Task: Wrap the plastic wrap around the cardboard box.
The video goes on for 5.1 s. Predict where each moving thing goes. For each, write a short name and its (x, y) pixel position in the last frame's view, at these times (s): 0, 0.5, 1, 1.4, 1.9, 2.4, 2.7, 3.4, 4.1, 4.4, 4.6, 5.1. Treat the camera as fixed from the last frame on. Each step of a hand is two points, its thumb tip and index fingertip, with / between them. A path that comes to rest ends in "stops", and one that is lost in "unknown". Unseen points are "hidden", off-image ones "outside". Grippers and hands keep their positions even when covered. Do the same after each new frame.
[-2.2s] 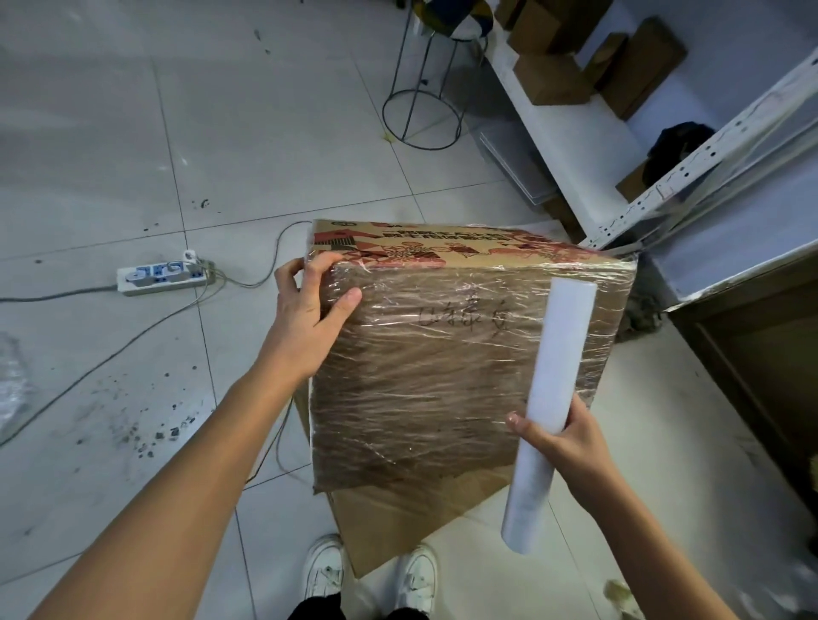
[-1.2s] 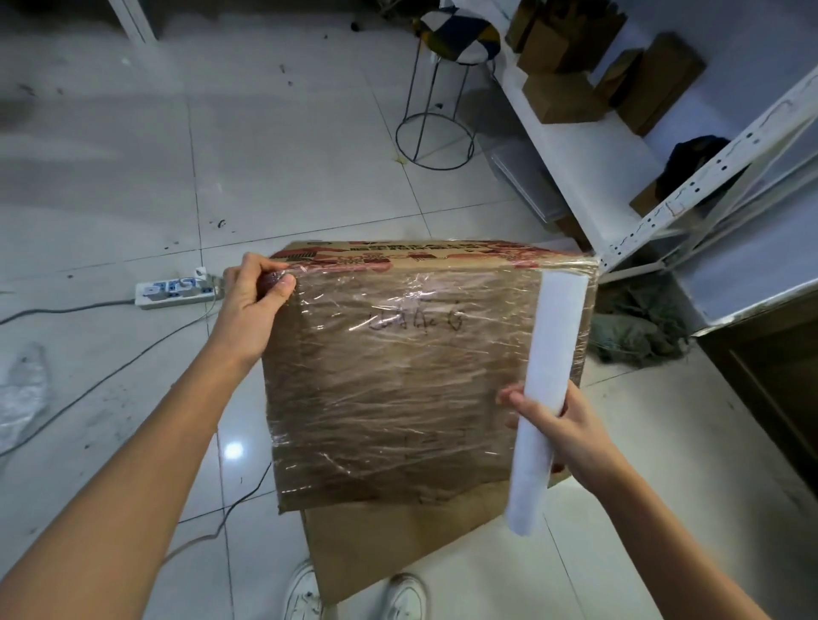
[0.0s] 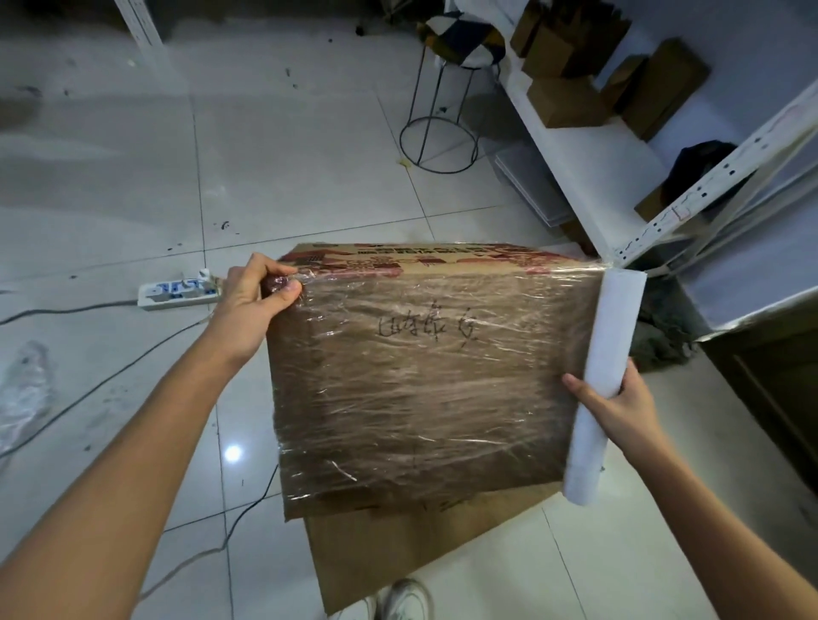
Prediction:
roll of clear plastic wrap: (603, 386) (605, 390) (599, 365) (599, 366) (611, 371) (641, 361) (638, 357) (599, 352) (604, 364) (603, 361) (579, 355) (580, 292)
left hand: (300, 275)/(299, 273) (412, 340)/(411, 287) (488, 405)/(510, 360) (507, 373)/(524, 324) (487, 244)/(453, 255) (485, 237)/(454, 248) (484, 238)/(455, 251) (489, 255)/(457, 266) (576, 263)/(537, 274) (588, 270)/(548, 280) (589, 276)/(551, 286) (580, 262)/(546, 268)
right hand: (563, 375)/(592, 353) (564, 380)/(587, 355) (560, 354)/(582, 332) (561, 356)/(585, 335) (569, 368)/(611, 361) (609, 369)/(600, 367) (616, 360)/(607, 358) (611, 320)/(574, 331) (596, 346)/(589, 349) (598, 366)/(576, 349) (569, 362)/(552, 343) (567, 344)/(546, 323)

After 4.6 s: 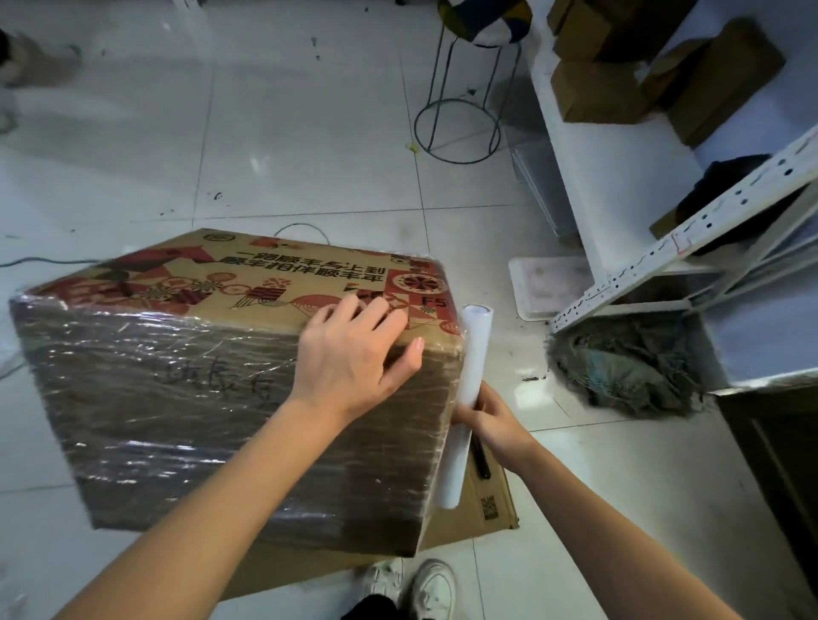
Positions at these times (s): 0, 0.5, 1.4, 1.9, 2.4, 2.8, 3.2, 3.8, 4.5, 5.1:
roll of clear plastic wrap: (464, 404) (477, 330) (494, 397) (499, 403) (468, 375) (458, 365) (459, 354) (468, 368) (445, 346) (427, 321)
left hand: (415, 325)/(387, 326) (417, 304)/(392, 303) (411, 319)/(382, 328) (397, 321)/(379, 344) (399, 336)/(384, 357) (386, 384)/(377, 392) (385, 438)/(378, 437) (422, 524)/(379, 531) (418, 503)/(308, 584) (454, 474)/(338, 550)
right hand: (441, 412)/(445, 382) (442, 391)/(439, 359) (479, 418)/(471, 396) (518, 418)/(483, 412) (461, 396)/(450, 368) (453, 404)/(431, 355) (461, 392)/(432, 363) (476, 403)/(452, 379) (465, 385)/(429, 371) (426, 361)/(392, 316)

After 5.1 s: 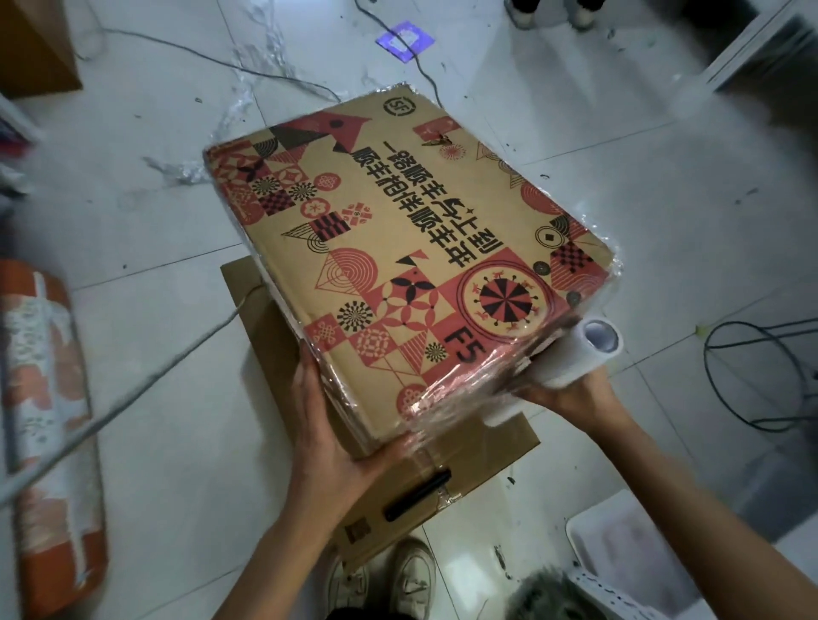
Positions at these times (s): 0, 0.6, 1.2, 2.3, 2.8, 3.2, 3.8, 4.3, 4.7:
roll of clear plastic wrap: (555, 368) (558, 336) (488, 293) (559, 213) (561, 208) (591, 188) (590, 186) (584, 182) (589, 175)
left hand: (417, 435)/(313, 339) (305, 247)/(252, 182) (256, 167)/(242, 78) (287, 106)/(215, 4) (278, 82)/outside (278, 87)/outside (447, 141)/(413, 69) (524, 138)/(510, 61) (536, 253)/(520, 186)
right hand: (512, 379)/(540, 332) (510, 333)/(537, 286) (443, 259)/(513, 257) (488, 201)/(511, 200) (535, 195)/(552, 179) (550, 168)/(585, 155) (555, 155)/(556, 159) (580, 152)/(577, 161) (585, 143)/(579, 163)

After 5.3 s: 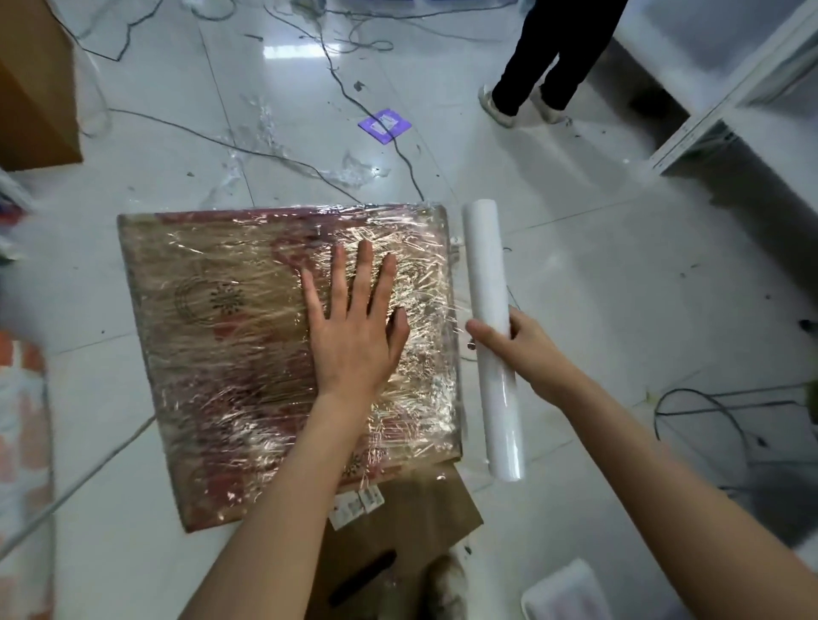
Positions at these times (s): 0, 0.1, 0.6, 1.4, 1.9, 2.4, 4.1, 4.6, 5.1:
roll of clear plastic wrap: (493, 340) (497, 339) (498, 320) (451, 323) (459, 326) (469, 352) hidden (472, 400) (473, 382)
left hand: (403, 303)/(380, 248) (404, 307)/(384, 252) (395, 296)/(374, 248) (400, 303)/(372, 240) (451, 263)/(398, 227) (483, 336)/(434, 305) (472, 476)/(429, 486) (476, 468)/(424, 476) (464, 454)/(415, 463)
right hand: (463, 321)/(473, 329) (464, 325)/(473, 328) (473, 317)/(469, 336) (440, 338)/(433, 323) (444, 355)/(429, 331) (455, 407)/(446, 395) unknown

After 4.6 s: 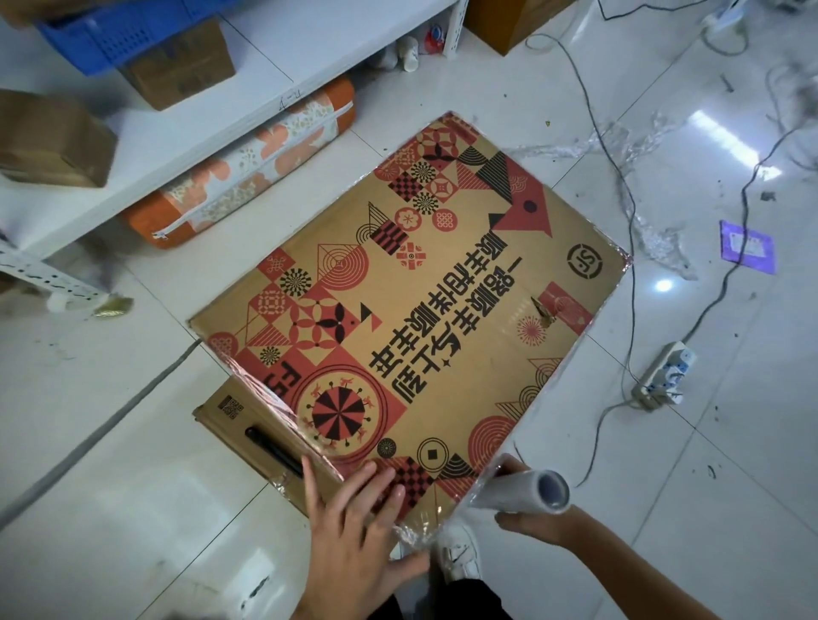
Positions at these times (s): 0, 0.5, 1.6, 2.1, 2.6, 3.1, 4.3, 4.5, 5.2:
roll of clear plastic wrap: (516, 492) (545, 480) (475, 304) (450, 237) (418, 215) (444, 178) (522, 179) (525, 178) (518, 124)
left hand: (446, 529)/(407, 455) (460, 497)/(419, 430) (249, 298)/(216, 236) (197, 248)/(170, 190) (269, 203)/(180, 147) (366, 268)/(309, 228) (380, 295)/(320, 263) (385, 298)/(325, 264) (375, 293)/(314, 252)
right hand: (499, 520)/(491, 481) (515, 507)/(515, 474) (445, 316)/(458, 279) (402, 227)/(430, 237) (408, 210)/(395, 203) (402, 190)/(441, 169) (503, 197)/(493, 185) (525, 203)/(507, 175) (528, 129)/(525, 130)

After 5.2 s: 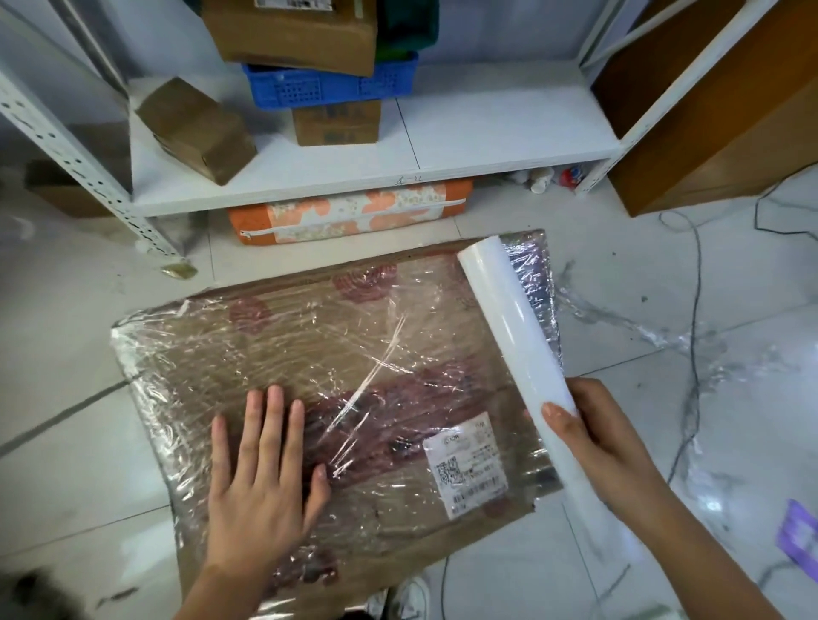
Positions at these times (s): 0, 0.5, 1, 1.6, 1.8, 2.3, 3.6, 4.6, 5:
roll of clear plastic wrap: (538, 387) (594, 368) (587, 369) (597, 386) (594, 383) (609, 392) (606, 351) (574, 371) (572, 368)
left hand: (322, 458)/(287, 394) (321, 455)/(285, 390) (324, 459)/(288, 396) (463, 429)/(439, 362) (462, 413)/(443, 352) (465, 429)/(449, 372) (536, 354)/(518, 295) (556, 406)/(546, 343) (575, 482)/(595, 422)
right hand: (542, 402)/(544, 395) (559, 388)/(579, 367) (548, 383)/(577, 361) (601, 374)/(583, 375) (595, 376)/(575, 379) (581, 374)/(574, 366) (596, 338)/(583, 330) (562, 369)/(552, 360) (558, 370)/(545, 364)

